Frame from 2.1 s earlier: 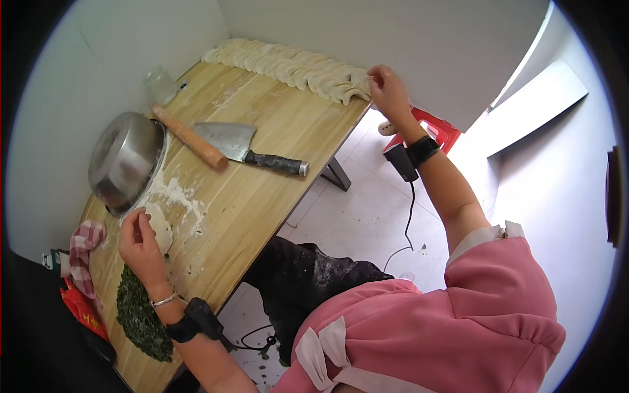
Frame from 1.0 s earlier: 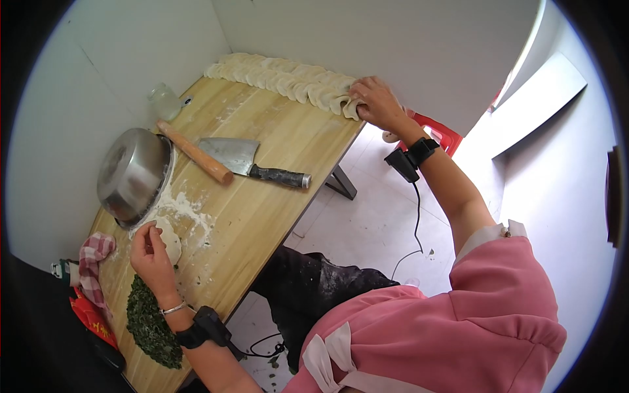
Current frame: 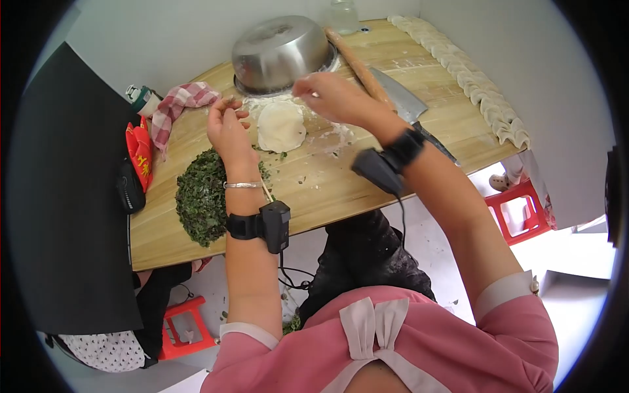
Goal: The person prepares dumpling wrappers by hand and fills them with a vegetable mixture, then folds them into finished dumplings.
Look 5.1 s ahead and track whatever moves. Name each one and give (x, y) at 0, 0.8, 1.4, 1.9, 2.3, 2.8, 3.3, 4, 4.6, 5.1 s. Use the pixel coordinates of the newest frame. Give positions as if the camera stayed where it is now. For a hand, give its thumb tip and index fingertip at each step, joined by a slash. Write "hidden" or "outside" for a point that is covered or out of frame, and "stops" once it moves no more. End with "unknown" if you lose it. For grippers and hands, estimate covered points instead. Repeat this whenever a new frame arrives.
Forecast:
dumpling wrapper / dumpling: (281, 126) (268, 122) (271, 131) (276, 120) (278, 113) (293, 118) (171, 137) (175, 235) (227, 202) (237, 189)
pinch of chopped green filling: hidden hidden hidden hidden hidden hidden hidden hidden (227, 161) (230, 193)
left hand: (231, 106)/(233, 97) (241, 103)/(244, 100) (262, 103)/(266, 104) (273, 102)/(270, 103) (261, 98)/(271, 98) (278, 102)/(297, 98) (165, 146)/(164, 123) (162, 242)/(163, 222) (193, 208)/(209, 185) (209, 187)/(225, 165)
right hand: (303, 96)/(298, 92) (279, 125)/(278, 121) (283, 127)/(277, 116) (288, 105)/(291, 100) (292, 90)/(290, 91) (291, 93)/(292, 97) (267, 141)/(269, 140) (240, 190)/(244, 178) (229, 168)/(227, 158) (235, 185)/(225, 181)

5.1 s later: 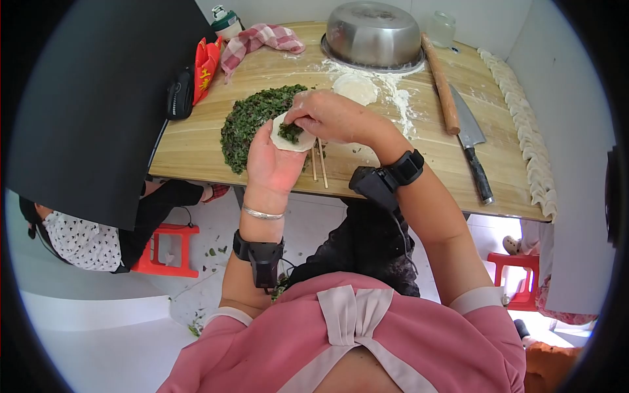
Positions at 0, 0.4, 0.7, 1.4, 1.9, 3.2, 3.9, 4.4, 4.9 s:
dumpling wrapper / dumpling: (292, 133) (291, 133) (274, 125) (275, 118) (276, 124) (264, 125) (268, 132) (266, 133) (274, 140)
pinch of chopped green filling: (290, 132) (291, 132) (273, 124) hidden hidden hidden hidden hidden hidden
left hand: (271, 118)/(294, 105) (277, 122)/(292, 110) (251, 119)/(273, 101) (277, 117)/(282, 102) (280, 124)/(277, 109) (262, 126)/(262, 117) (270, 131)/(267, 122) (270, 131)/(267, 123) (277, 137)/(275, 130)
right hand: (299, 126)/(290, 118) (301, 116)/(298, 113) (299, 127)/(293, 122) (294, 111)/(300, 107) (295, 112)/(298, 108) (283, 131)/(299, 122) (286, 139)/(306, 130) (285, 139)/(305, 129) (285, 137)/(294, 133)

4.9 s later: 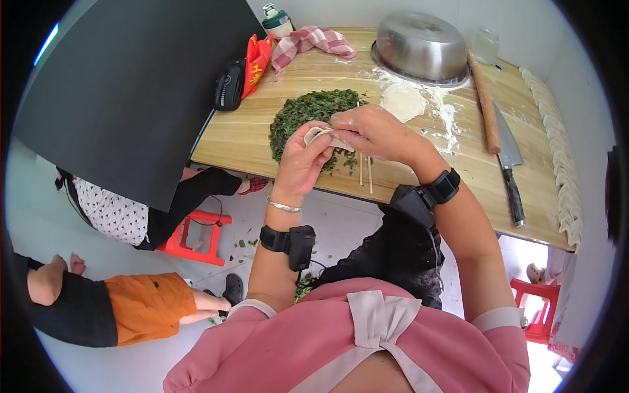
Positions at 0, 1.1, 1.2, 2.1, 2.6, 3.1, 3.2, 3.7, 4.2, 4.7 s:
dumpling wrapper / dumpling: (325, 139) (330, 144) (329, 143) (327, 135) (336, 146) (341, 152) (342, 153) (341, 149) (340, 153) (345, 155)
left hand: (328, 136)/(327, 129) (327, 139)/(330, 129) (327, 140)/(329, 130) (321, 132)/(324, 123) (330, 138)/(333, 131) (330, 136)/(337, 133) (332, 138)/(339, 134) (329, 132)/(340, 124) (333, 136)/(343, 129) (343, 142)/(350, 128)

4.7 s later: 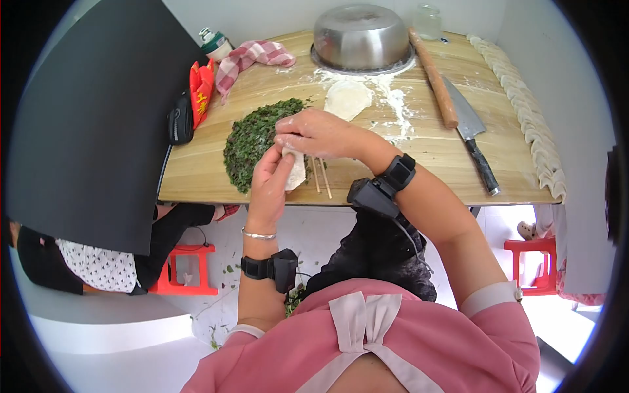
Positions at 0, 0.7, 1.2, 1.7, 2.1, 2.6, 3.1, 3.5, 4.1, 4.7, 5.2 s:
dumpling wrapper / dumpling: (294, 168) (285, 174) (289, 165) (287, 162) (287, 159) (282, 150) (284, 157) (279, 153) (275, 152) (267, 140) (276, 135)
left hand: (289, 155)/(295, 139) (278, 155)/(285, 142) (282, 154)/(289, 146) (275, 149)/(283, 142) (277, 147)/(287, 140) (273, 149)/(278, 135) (277, 150)/(282, 142) (273, 149)/(276, 145) (273, 150)/(283, 146) (264, 143)/(262, 130) (269, 148)/(258, 134)
right hand: (281, 142)/(295, 140) (276, 149)/(287, 146) (277, 123)/(281, 132) (283, 133)/(293, 134) (279, 135)/(288, 133) (276, 134)/(284, 135) (278, 145)/(288, 144) (279, 145)/(287, 144) (280, 142)/(292, 142) (282, 141)/(297, 146) (286, 148)/(279, 133)

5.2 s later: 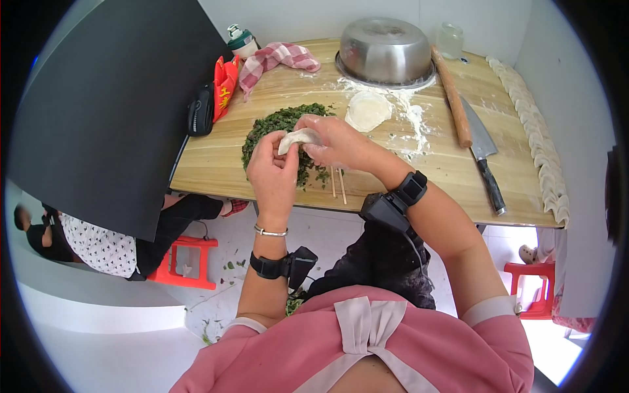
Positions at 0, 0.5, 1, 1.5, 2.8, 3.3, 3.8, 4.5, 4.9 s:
dumpling wrapper / dumpling: (298, 138) (299, 130) (351, 123) (544, 163) hidden hidden (479, 55) stops
left hand: (292, 149)/(282, 134) (293, 144)/(291, 143) (298, 154)/(296, 149) (300, 161)/(301, 155) unknown
right hand: (309, 150)/(303, 135) (312, 131)/(304, 122) (403, 140)/(413, 126) (550, 167)/(551, 159) unknown

